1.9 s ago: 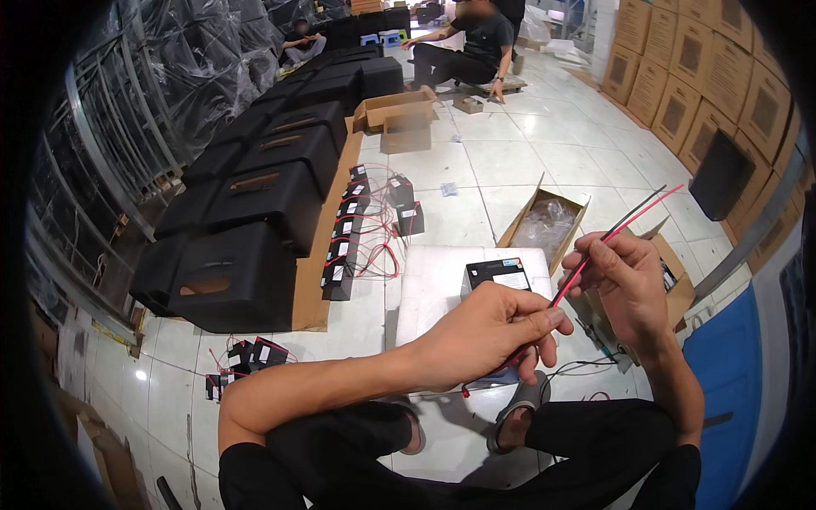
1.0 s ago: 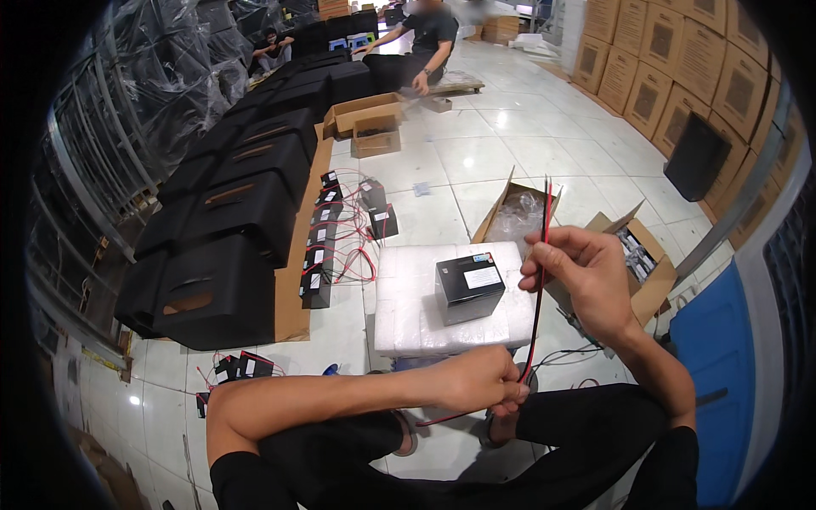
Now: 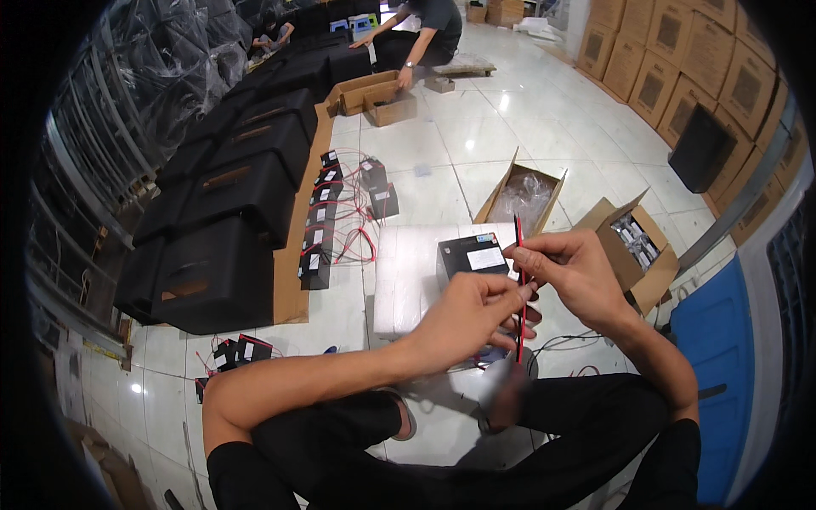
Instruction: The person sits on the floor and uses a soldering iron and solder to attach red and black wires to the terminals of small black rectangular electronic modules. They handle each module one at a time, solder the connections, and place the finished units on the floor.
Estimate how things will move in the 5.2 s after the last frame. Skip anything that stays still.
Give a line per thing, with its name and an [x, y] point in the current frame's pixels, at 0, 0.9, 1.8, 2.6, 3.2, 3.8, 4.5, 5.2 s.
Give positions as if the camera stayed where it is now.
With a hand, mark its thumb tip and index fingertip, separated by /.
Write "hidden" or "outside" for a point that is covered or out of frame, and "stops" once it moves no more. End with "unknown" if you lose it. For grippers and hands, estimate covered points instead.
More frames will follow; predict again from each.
red and black wire pair: [520, 334] [527, 327] [514, 316] [514, 314] [515, 315] [517, 316] [522, 319] [510, 314]
left hand: [529, 290]/[534, 310] [496, 286]/[495, 307] [496, 294]/[498, 311] [496, 295]/[499, 310] [497, 292]/[500, 306] [497, 294]/[499, 308] [496, 289]/[497, 305] [496, 289]/[502, 301]
right hand: [518, 254]/[508, 258] [511, 242]/[516, 265] [513, 244]/[521, 264] [510, 239]/[515, 260] [513, 245]/[520, 264] [512, 248]/[524, 269] [507, 252]/[523, 270] [506, 235]/[509, 244]

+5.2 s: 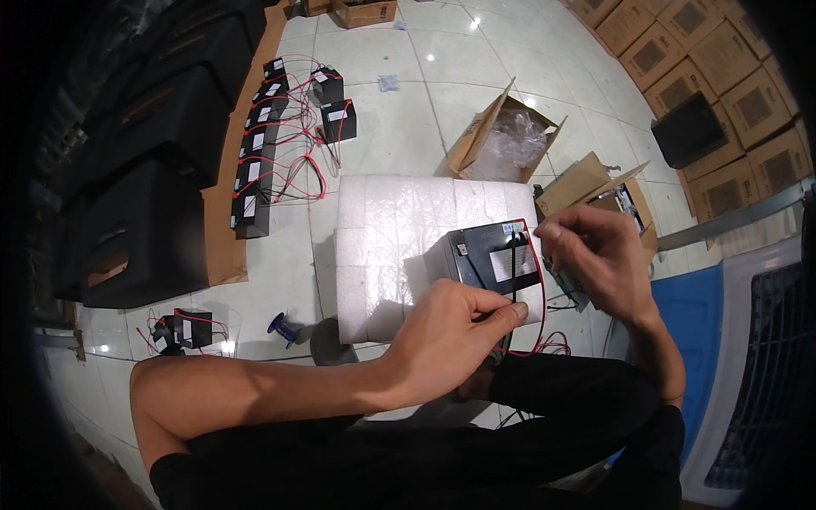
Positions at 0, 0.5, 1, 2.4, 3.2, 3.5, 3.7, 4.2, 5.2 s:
red and black wire pair: [535, 342] [528, 332] [537, 329] [544, 336] [542, 336] [543, 336] [541, 337] [542, 336] [519, 346]
left hand: [523, 310]/[520, 314] [520, 339]/[508, 347] [525, 327]/[512, 338] [526, 326]/[513, 334] [524, 326]/[511, 338] [521, 326]/[507, 337] [523, 326]/[509, 340] [527, 319]/[507, 330] [495, 357]/[468, 360]
right hand: [545, 231]/[539, 235] [487, 255]/[496, 273] [484, 247]/[495, 275] [485, 236]/[499, 264] [482, 243]/[496, 270] [480, 245]/[492, 272] [480, 242]/[491, 270] [477, 248]/[491, 277] [491, 293]/[531, 305]

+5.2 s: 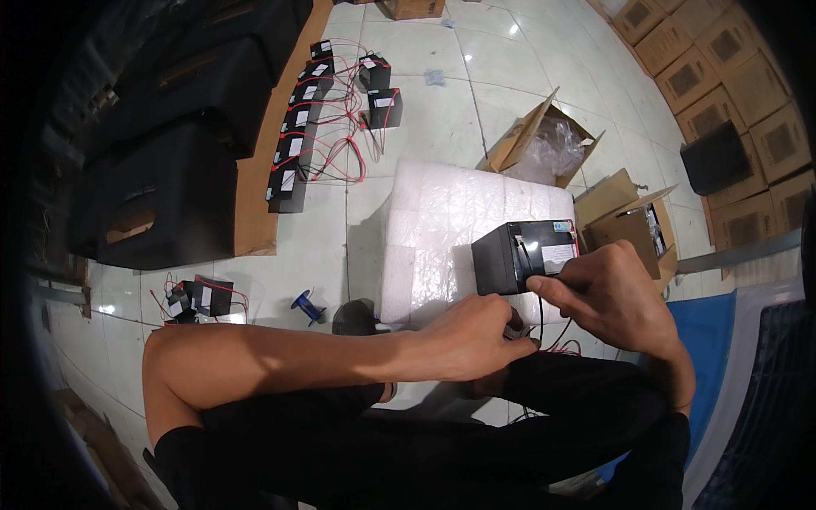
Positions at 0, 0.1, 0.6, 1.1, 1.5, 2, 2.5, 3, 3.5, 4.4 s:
blue solder spool: [307, 307] [307, 307] [307, 307] [297, 293] [495, 184] [625, 300] [593, 255] [521, 174] [548, 162] [558, 184]
teal soldering iron: hidden hidden hidden [586, 283] [586, 283] [586, 283] [586, 283] [586, 283] [563, 284] [638, 252]
left hand: [530, 348]/[501, 351] [524, 352]/[501, 337] [289, 281]/[285, 289] [281, 274]/[292, 277] [424, 133]/[420, 137] [593, 264]/[575, 244] [547, 213]/[530, 192] [398, 88]/[406, 112] [436, 91]/[435, 119] [520, 208]/[523, 179]
right hand: [538, 285]/[570, 302] [553, 280]/[580, 299] [652, 230]/[636, 241] [686, 218]/[672, 225] [624, 283]/[649, 257] [612, 292]/[634, 258] [632, 255]/[657, 233] [618, 274]/[620, 274] [570, 290]/[565, 290] [660, 267]/[645, 254]

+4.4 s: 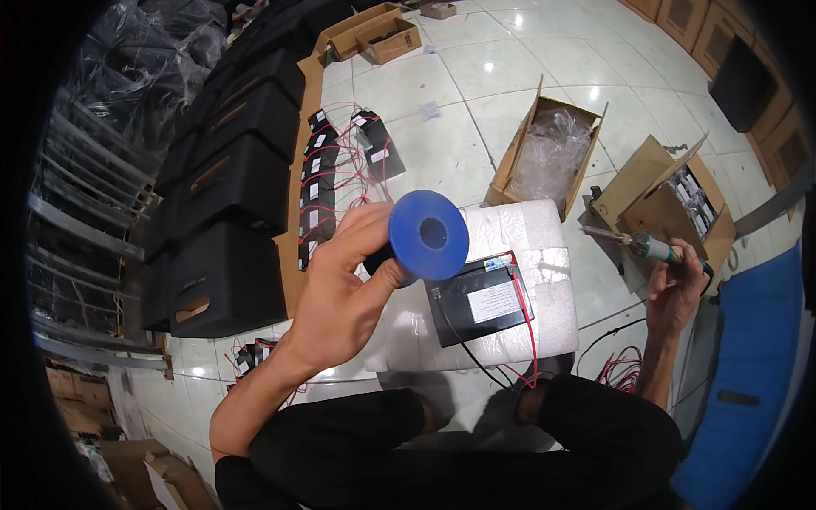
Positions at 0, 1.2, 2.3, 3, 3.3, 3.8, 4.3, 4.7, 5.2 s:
blue solder spool: [418, 240] [445, 250] [454, 265] [454, 257] [455, 258] [453, 255] [445, 248] [386, 224] [386, 281]
teal soldering iron: [650, 247] [610, 263] [613, 278] [612, 271] [612, 270] [612, 270] [612, 269] [643, 250] [615, 260]
left hand: [422, 263]/[426, 230] [440, 278]/[447, 241] [444, 288]/[454, 252] [431, 281]/[454, 242] [446, 284]/[456, 244] [423, 280]/[454, 237] [440, 275]/[446, 235] [389, 230]/[389, 208] [385, 263]/[390, 268]
right hand: [692, 254]/[670, 242] [665, 252]/[635, 247] [673, 274]/[646, 257] [672, 268]/[645, 252] [673, 269]/[645, 251] [672, 268]/[646, 251] [673, 265]/[645, 250] [703, 251]/[672, 232] [673, 248]/[644, 236]

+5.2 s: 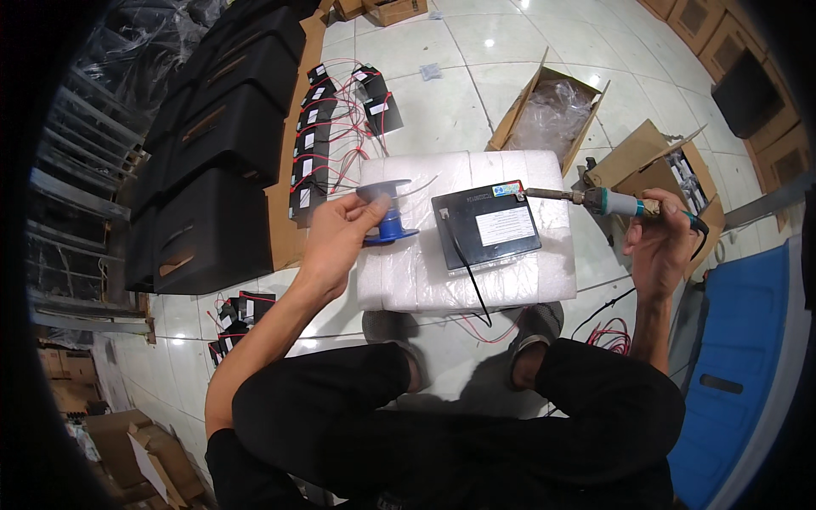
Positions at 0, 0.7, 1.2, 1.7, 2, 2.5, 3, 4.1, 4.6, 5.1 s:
red and black wire pair: [488, 325] [488, 325] [488, 325] [488, 325] [483, 325] [517, 389] [511, 323] [507, 253] [511, 252] [520, 250]
blue solder spool: [388, 212] [408, 219] stops
teal soldering iron: [617, 203] [623, 198] [621, 186] [610, 185] [610, 194] [606, 196] [608, 213] [610, 230] stops
left hand: [385, 197]/[389, 205] [355, 228]/[351, 237] [453, 356]/[442, 368] [516, 328]/[512, 320] [514, 327]/[511, 325] [501, 370]/[502, 357] [473, 343]/[474, 324] [477, 278]/[474, 258] [481, 277]/[474, 262] [489, 281]/[480, 266]
right hand: [670, 204]/[642, 192] [683, 204]/[647, 186] [675, 196]/[641, 175] [670, 193]/[638, 180] [670, 197]/[638, 184] [658, 195]/[632, 185] [657, 224]/[634, 208] [653, 250]/[638, 225] [651, 252]/[637, 227] [651, 257]/[638, 230]

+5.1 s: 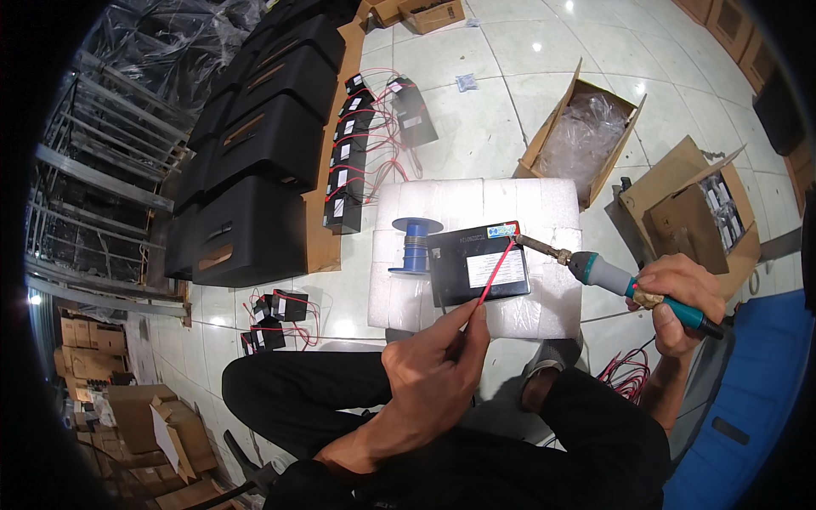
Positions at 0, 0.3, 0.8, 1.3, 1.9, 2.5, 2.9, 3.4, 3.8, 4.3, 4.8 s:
red and black wire pair: [477, 310] [477, 311] [478, 310] [479, 310] [480, 311] [481, 312] [481, 312] [483, 312] [487, 312] [488, 311] [496, 321]
teal soldering iron: [611, 277] [610, 283] [620, 275] [611, 272] [610, 277] [608, 287] [613, 302] [633, 293] [635, 291] [639, 286] [676, 289]
left hand: [480, 317]/[474, 301] [482, 318]/[476, 302] [483, 317]/[476, 301] [481, 317]/[474, 302] [483, 318]/[474, 302] [483, 319]/[475, 304] [483, 317]/[475, 302] [482, 317]/[473, 301] [482, 317]/[474, 303] [481, 319]/[472, 304] [475, 326]/[468, 319]
right hand: [653, 310]/[643, 279] [652, 323]/[641, 287] [663, 316]/[651, 281] [655, 307]/[642, 273] [655, 310]/[643, 278] [648, 326]/[638, 294] [644, 349]/[641, 314] [673, 342]/[666, 305] [669, 339]/[667, 304] [679, 331]/[673, 296] [707, 327]/[698, 299]

